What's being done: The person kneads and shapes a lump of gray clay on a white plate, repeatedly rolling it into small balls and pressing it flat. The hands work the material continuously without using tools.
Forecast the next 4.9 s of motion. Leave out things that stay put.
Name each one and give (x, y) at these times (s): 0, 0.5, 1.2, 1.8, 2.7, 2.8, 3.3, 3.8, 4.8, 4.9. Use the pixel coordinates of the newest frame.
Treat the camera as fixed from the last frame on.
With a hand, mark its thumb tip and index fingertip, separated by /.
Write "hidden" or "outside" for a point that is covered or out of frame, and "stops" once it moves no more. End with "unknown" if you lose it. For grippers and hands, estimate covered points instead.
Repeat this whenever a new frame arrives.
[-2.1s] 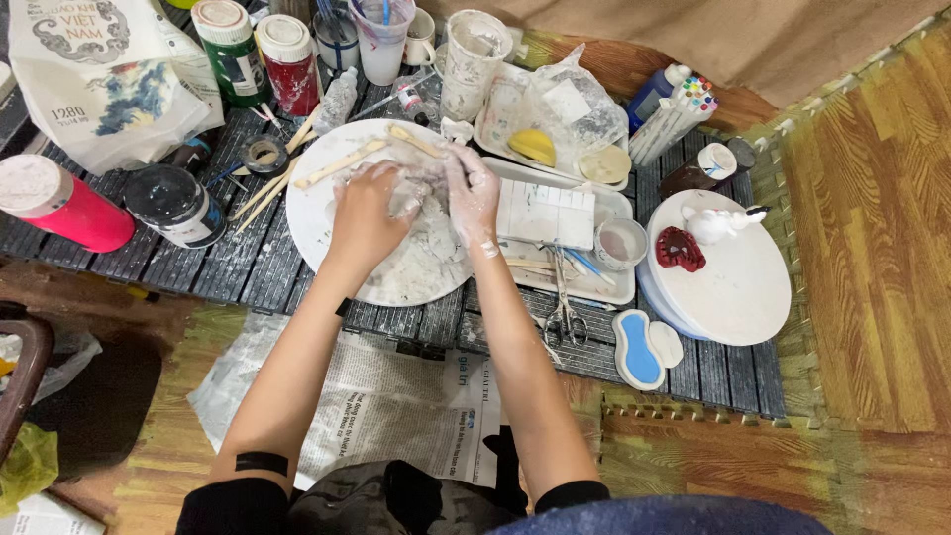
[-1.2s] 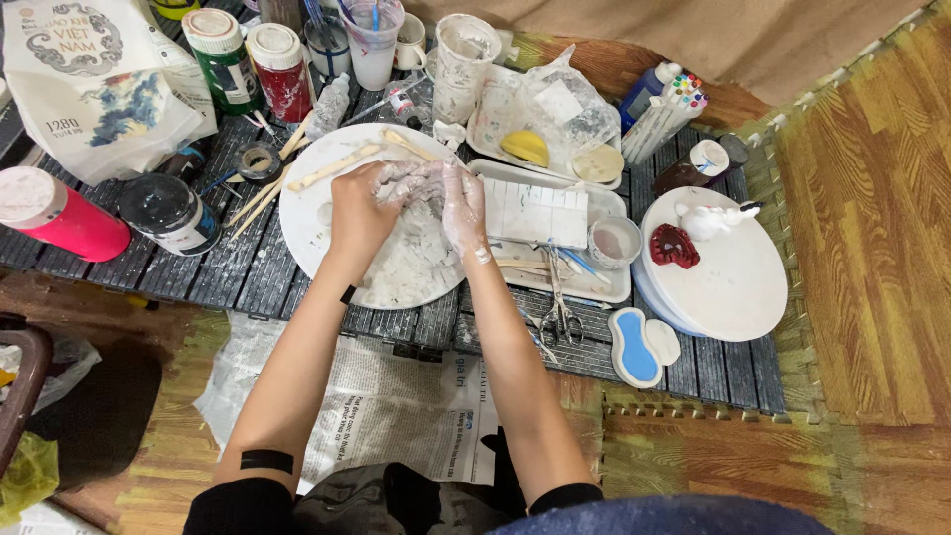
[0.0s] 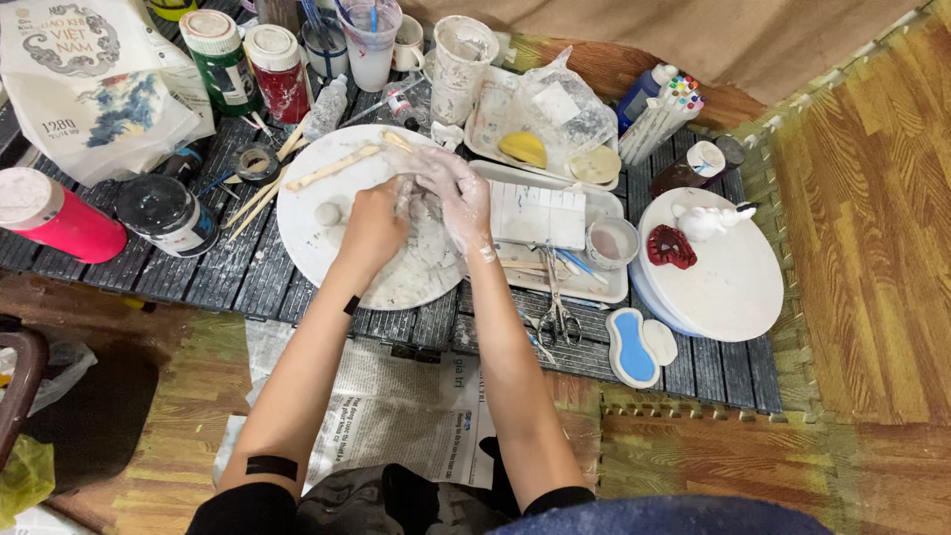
lump of gray clay: (407, 196) (403, 202) (426, 217) (443, 218) (427, 219) (430, 218) (427, 213) (425, 216) (444, 213) (445, 216)
left hand: (406, 202)/(410, 181) (400, 204)/(403, 190) (450, 259)/(457, 209) (459, 235)/(456, 211) (244, 155)/(336, 135) (236, 152)/(337, 135) (242, 155)/(345, 140) (462, 234)/(453, 195) (471, 226)/(457, 198) (470, 228)/(459, 191)
right hand: (434, 167)/(426, 156) (453, 158)/(430, 157) (538, 193)/(497, 158) (584, 197)/(524, 149) (389, 222)/(415, 188) (394, 219)/(418, 190) (402, 227)/(418, 190) (596, 218)/(534, 152) (579, 192)/(532, 148) (565, 194)/(519, 156)

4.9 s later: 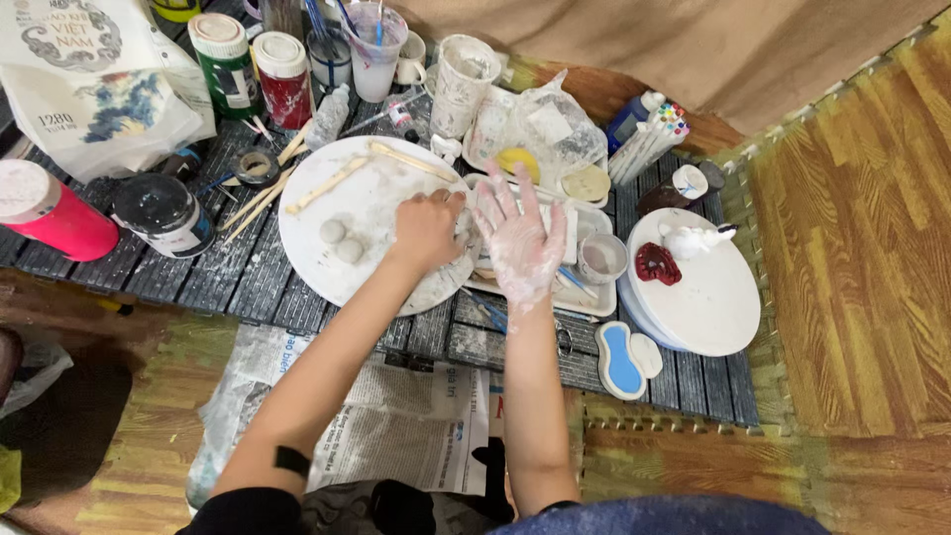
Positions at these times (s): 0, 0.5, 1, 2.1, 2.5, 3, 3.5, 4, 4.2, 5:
lump of gray clay: (443, 221) (455, 227) (441, 217) (424, 243) (415, 248) (413, 247) (391, 250) (387, 248) (380, 250) (395, 262)
left hand: (466, 234)/(456, 198) (341, 157)/(404, 129) (320, 169)/(370, 156) (444, 289)/(421, 208) (438, 276)/(426, 233) (433, 263)/(425, 225) (358, 262)/(326, 186) (348, 252)/(346, 210) (360, 258)/(357, 222) (381, 274)/(380, 263)
right hand: (561, 203)/(518, 166) (485, 198)/(477, 185) (419, 184)/(440, 179) (443, 202)/(449, 246) (521, 215)/(470, 225) (524, 215)/(475, 199) (373, 274)/(377, 228) (376, 254)/(386, 243) (358, 262)/(378, 229) (382, 281)/(391, 240)

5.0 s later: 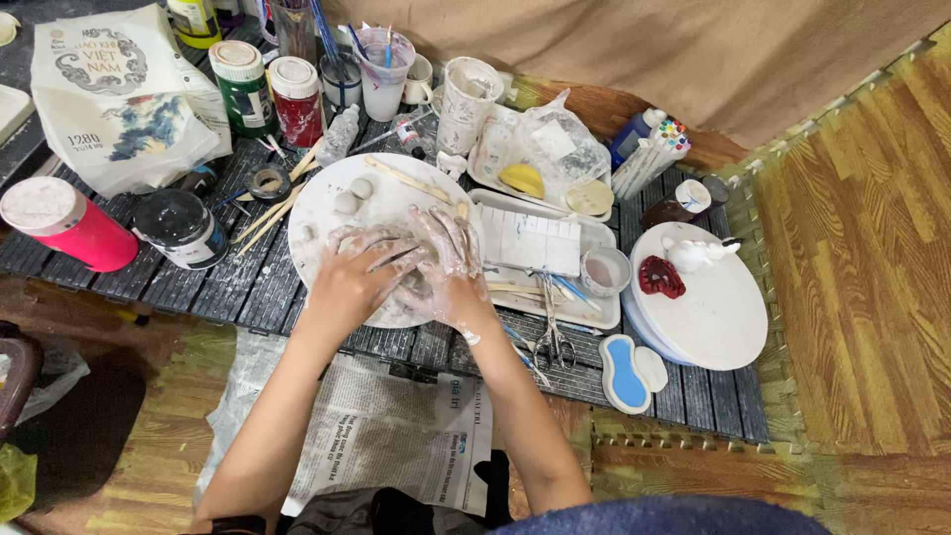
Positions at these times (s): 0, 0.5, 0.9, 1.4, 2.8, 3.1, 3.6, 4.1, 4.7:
lump of gray clay: (412, 269) (413, 270) (412, 270) (406, 267) (408, 271) (424, 288) (423, 288) (425, 280) (414, 263)
left hand: (398, 281)/(397, 269) (395, 281)/(403, 264) (392, 285)/(403, 266) (394, 280)/(392, 268) (406, 287)/(414, 249) (429, 292)/(435, 269) (423, 301)/(427, 283) (398, 279)/(393, 259) (435, 292)/(396, 233)
right hand: (399, 288)/(408, 248) (399, 287)/(403, 240) (399, 286)/(396, 241) (397, 286)/(400, 244) (422, 273)/(422, 249) (415, 292)/(420, 283) (410, 295)/(418, 287) (418, 287)/(440, 293) (411, 301)/(427, 254)

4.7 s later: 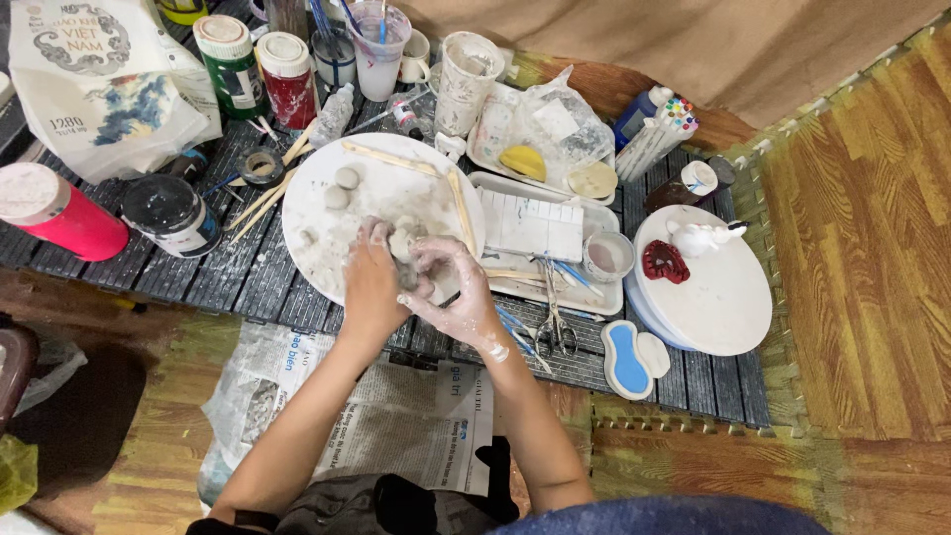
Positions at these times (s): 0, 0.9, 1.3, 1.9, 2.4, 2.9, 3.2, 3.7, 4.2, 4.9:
lump of gray clay: (406, 256) (418, 276) (420, 276) (409, 259) (406, 261) (401, 263) (403, 259) (399, 258) (401, 265) (410, 278)
left hand: (429, 285)/(386, 224) (413, 301)/(420, 273) (408, 299)/(411, 282) (403, 246)/(399, 230) (415, 257)/(409, 226) (410, 282)/(402, 224) (397, 278)/(386, 225) (385, 282)/(385, 231) (390, 286)/(387, 236) (417, 285)/(416, 266)
right hand: (403, 296)/(419, 247) (422, 279)/(435, 232) (421, 290)/(435, 233) (427, 275)/(449, 231) (439, 270)/(448, 267) (450, 243)/(444, 244) (426, 257)/(422, 222) (401, 245)/(405, 229) (441, 261)/(471, 210) (425, 275)/(458, 217)

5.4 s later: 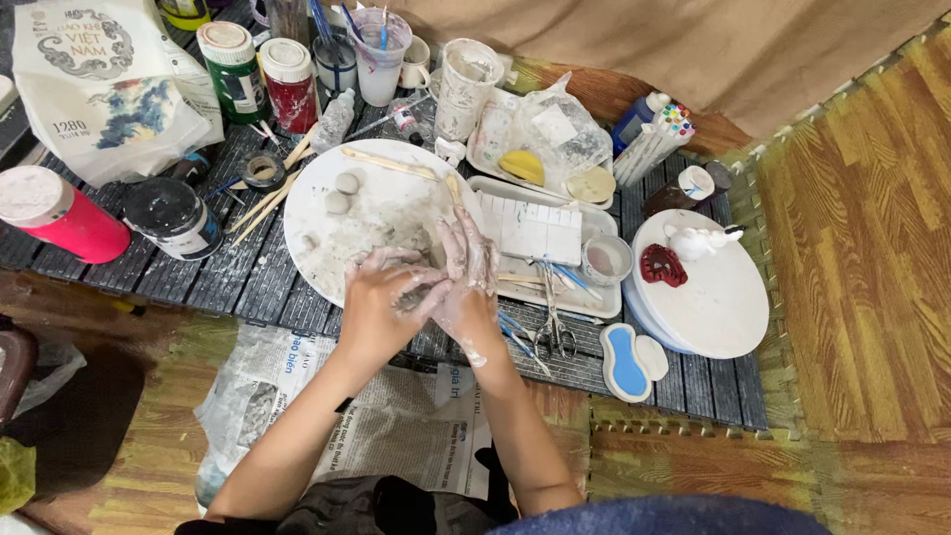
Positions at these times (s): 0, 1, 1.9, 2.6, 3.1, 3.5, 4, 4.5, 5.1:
lump of gray clay: (416, 285) (405, 263) (412, 262) (410, 260) (404, 260) (417, 270) (414, 261) (408, 261) (406, 255)
left hand: (445, 288)/(436, 274) (403, 247)/(391, 218) (415, 271)/(425, 261) (415, 258)/(407, 234) (420, 271)/(405, 233) (431, 287)/(437, 268) (409, 280)/(408, 284) (416, 265)/(408, 245) (414, 277)/(394, 224)
right hand: (417, 283)/(443, 223) (450, 243)/(471, 234) (471, 240)/(449, 229) (470, 251)/(464, 226) (467, 252)/(467, 229) (475, 251)/(463, 226) (467, 247)/(456, 226) (484, 244)/(472, 227) (487, 246)/(475, 229)

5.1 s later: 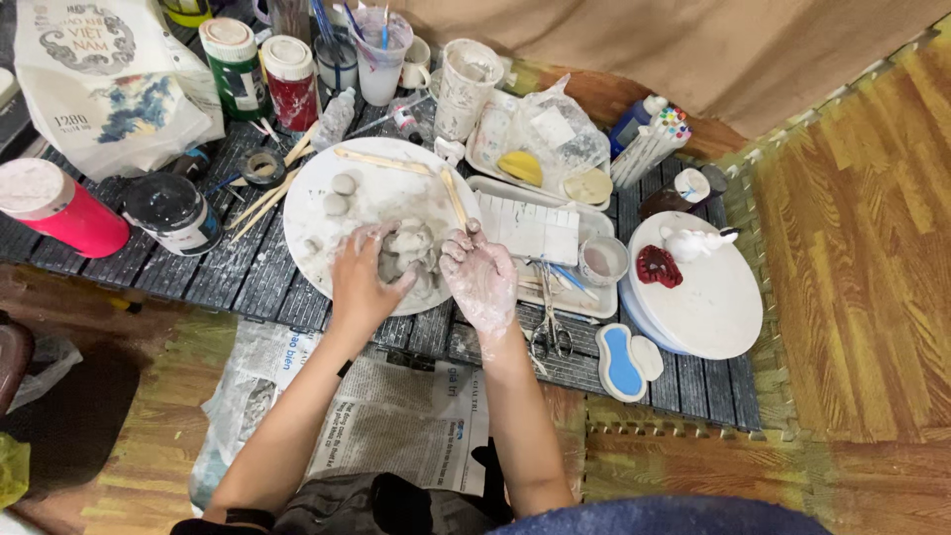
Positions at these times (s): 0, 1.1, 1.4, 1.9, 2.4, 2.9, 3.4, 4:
lump of gray clay: (407, 254) (407, 279) (407, 282) (404, 273) (397, 263) (402, 258) (401, 271) (410, 269)
left hand: (415, 275)/(395, 224) (425, 284)/(423, 273) (426, 281)/(426, 268) (418, 276)/(415, 261) (392, 295)/(367, 252) (404, 286)/(376, 237) (388, 317)/(368, 273) (416, 295)/(414, 251)
right hand: (486, 245)/(475, 229) (470, 256)/(468, 234) (482, 259)/(474, 238) (474, 267)/(473, 248) (395, 265)/(420, 215) (397, 237)/(406, 228) (424, 259)/(434, 234) (435, 260)/(439, 249)

